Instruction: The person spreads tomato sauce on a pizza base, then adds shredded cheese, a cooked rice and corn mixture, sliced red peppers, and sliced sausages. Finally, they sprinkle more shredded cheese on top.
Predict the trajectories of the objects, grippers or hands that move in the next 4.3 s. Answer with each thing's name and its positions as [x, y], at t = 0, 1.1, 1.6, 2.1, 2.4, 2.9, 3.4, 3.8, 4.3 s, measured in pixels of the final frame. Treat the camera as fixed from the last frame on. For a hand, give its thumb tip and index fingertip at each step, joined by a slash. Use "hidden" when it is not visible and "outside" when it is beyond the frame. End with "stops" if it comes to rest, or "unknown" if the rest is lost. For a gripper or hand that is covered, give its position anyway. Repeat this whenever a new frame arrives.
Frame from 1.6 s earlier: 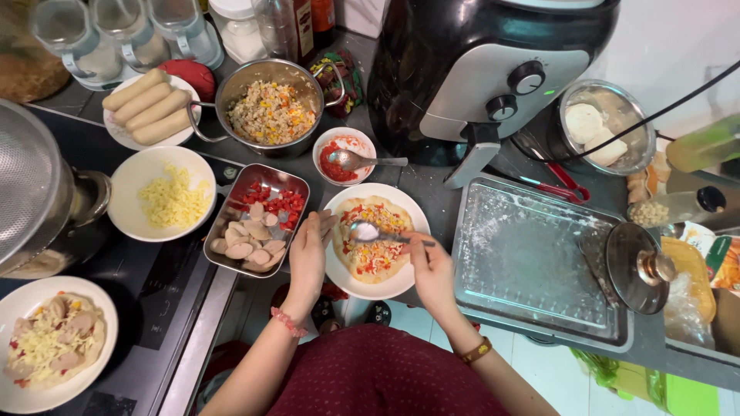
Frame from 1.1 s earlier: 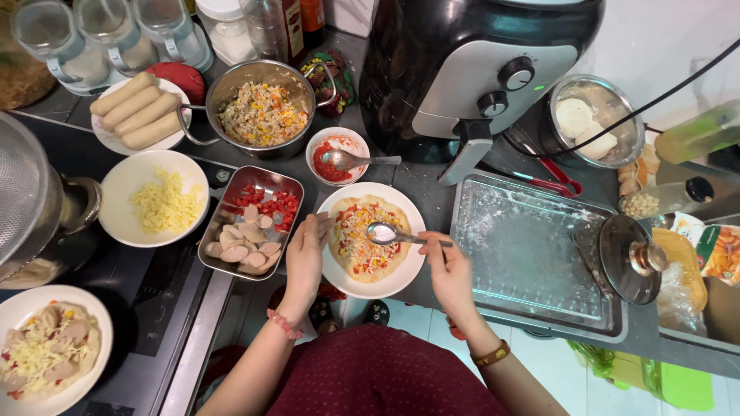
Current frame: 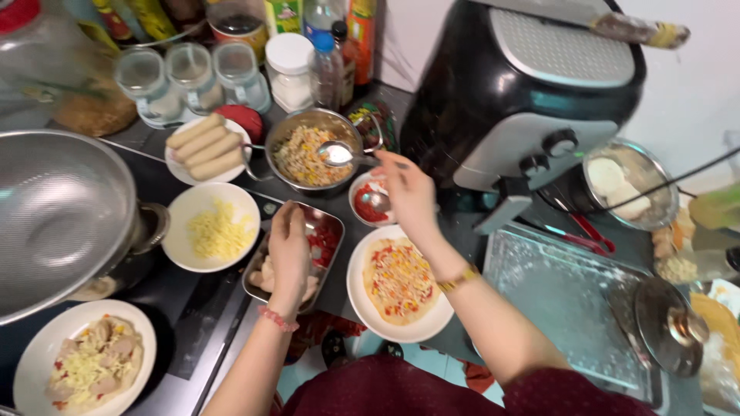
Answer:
metal spoon: [358, 157] [337, 167] [336, 155] [350, 152] [356, 153] [438, 255] [440, 285] [441, 279] [430, 294]
left hand: [298, 209]/[292, 202] [286, 186]/[282, 181] [283, 185]/[282, 179] [285, 184]/[282, 178] [288, 188]/[283, 181] [324, 224]/[319, 212] [367, 265]/[369, 255] [369, 272]/[371, 262] [367, 280]/[367, 271]
right hand: [389, 167]/[379, 156] [347, 146]/[340, 159] [338, 150]/[341, 160] [369, 149]/[356, 150] [378, 148]/[365, 144] [476, 252]/[461, 247] [464, 309]/[452, 299] [474, 298]/[459, 290] [456, 304]/[441, 299]

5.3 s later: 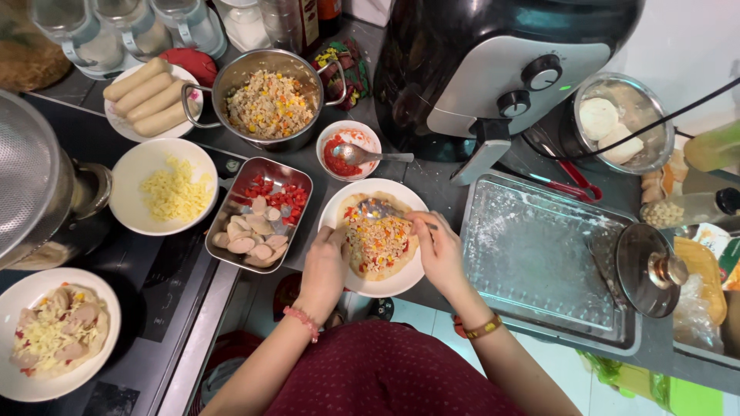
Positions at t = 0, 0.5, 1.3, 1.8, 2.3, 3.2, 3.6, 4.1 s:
metal spoon: [394, 214] [417, 225] [413, 252] [405, 230] [419, 259] [411, 223] [311, 97] [312, 107]
left hand: [346, 247]/[346, 235] [347, 247]/[349, 236] [346, 247]/[347, 233] [344, 246]/[347, 231] [343, 250]/[345, 236] [356, 263]/[354, 251] [256, 215]/[255, 211] [240, 208]/[240, 203]
right hand: [420, 220]/[407, 218] [449, 231]/[434, 228] [445, 256]/[429, 252] [438, 231]/[424, 228] [455, 257]/[439, 255] [448, 214]/[432, 217] [298, 101]/[307, 88] [294, 223]/[275, 193]

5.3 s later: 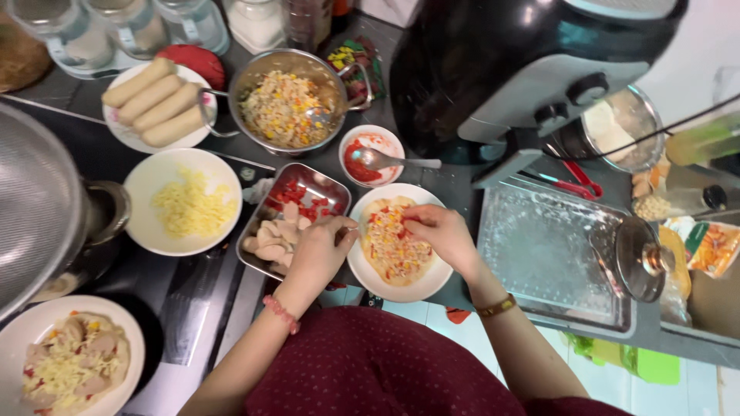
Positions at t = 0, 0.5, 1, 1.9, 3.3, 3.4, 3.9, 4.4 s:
left hand: [354, 233]/[355, 226] [379, 241]/[381, 231] [401, 247]/[393, 239] [387, 233]/[382, 228] [403, 236]/[397, 231] [400, 232]/[394, 229] [393, 235]/[390, 230] [386, 246]/[380, 241]
right hand: [400, 228]/[400, 217] [409, 250]/[406, 233] [406, 260]/[413, 251] [401, 230]/[405, 225] [415, 237]/[418, 228] [415, 242]/[418, 233] [411, 248]/[412, 238] [399, 221]/[401, 216]

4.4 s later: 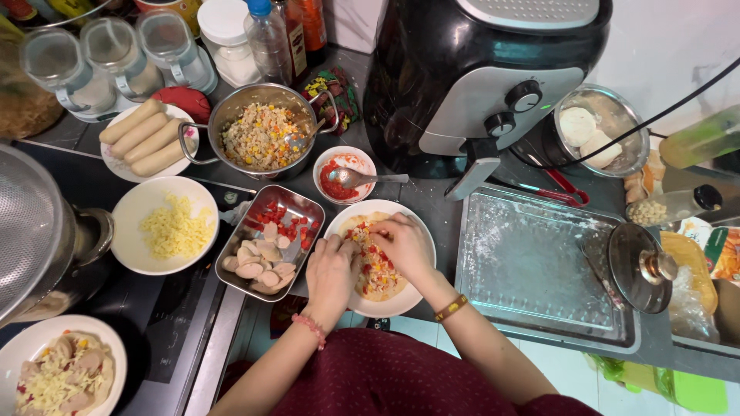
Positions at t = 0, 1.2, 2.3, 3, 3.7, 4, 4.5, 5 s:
left hand: [360, 260]/[354, 256] [362, 261]/[354, 252] [382, 257]/[375, 250] [377, 242]/[376, 243] [370, 279]/[364, 273] [379, 269]/[375, 263] [377, 241]/[371, 232] [366, 239]/[364, 232]
right hand: [372, 236]/[373, 231] [382, 250]/[385, 241] [384, 254]/[392, 245] [395, 261]/[394, 247] [397, 268]/[402, 260] [395, 269]/[396, 263] [398, 250]/[391, 241] [394, 246]/[392, 237]

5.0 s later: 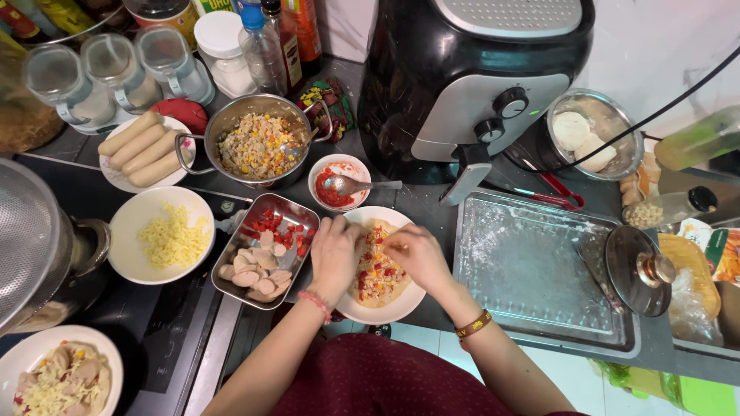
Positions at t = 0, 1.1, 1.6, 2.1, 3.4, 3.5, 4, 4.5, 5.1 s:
left hand: [362, 245]/[359, 239] [329, 256]/[331, 253] [239, 272]/[238, 263] [238, 271]/[241, 266] [345, 256]/[347, 250] [356, 251]/[356, 243] [354, 253]/[352, 249] [370, 277]/[366, 270] [274, 258]/[268, 250]
right hand: [389, 252]/[387, 243] [346, 251]/[347, 245] [294, 237]/[287, 224] [290, 241]/[284, 228] [388, 258]/[386, 247] [386, 264]/[382, 251] [390, 254]/[383, 239] [394, 266]/[393, 260] [348, 251]/[347, 242]

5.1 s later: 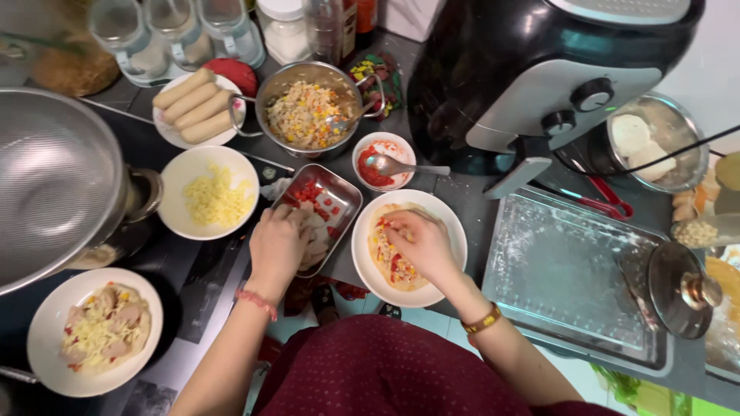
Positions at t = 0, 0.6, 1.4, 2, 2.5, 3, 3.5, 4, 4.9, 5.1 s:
sausage slice: hidden hidden hidden hidden hidden hidden [373, 223] [420, 226] stops
left hand: [313, 229]/[307, 220] [301, 226]/[295, 217] [308, 244]/[309, 227] [395, 227]/[388, 215] [394, 222]/[387, 218] [314, 218]/[305, 216] [362, 228]/[362, 218] [396, 230]/[396, 225] stops
right hand: [389, 230]/[389, 221] [395, 229]/[389, 218] [424, 233]/[417, 221] [436, 223]/[431, 213] [436, 224]/[431, 215] [411, 216]/[405, 207] [411, 220]/[405, 206] [431, 221]/[430, 209] stops

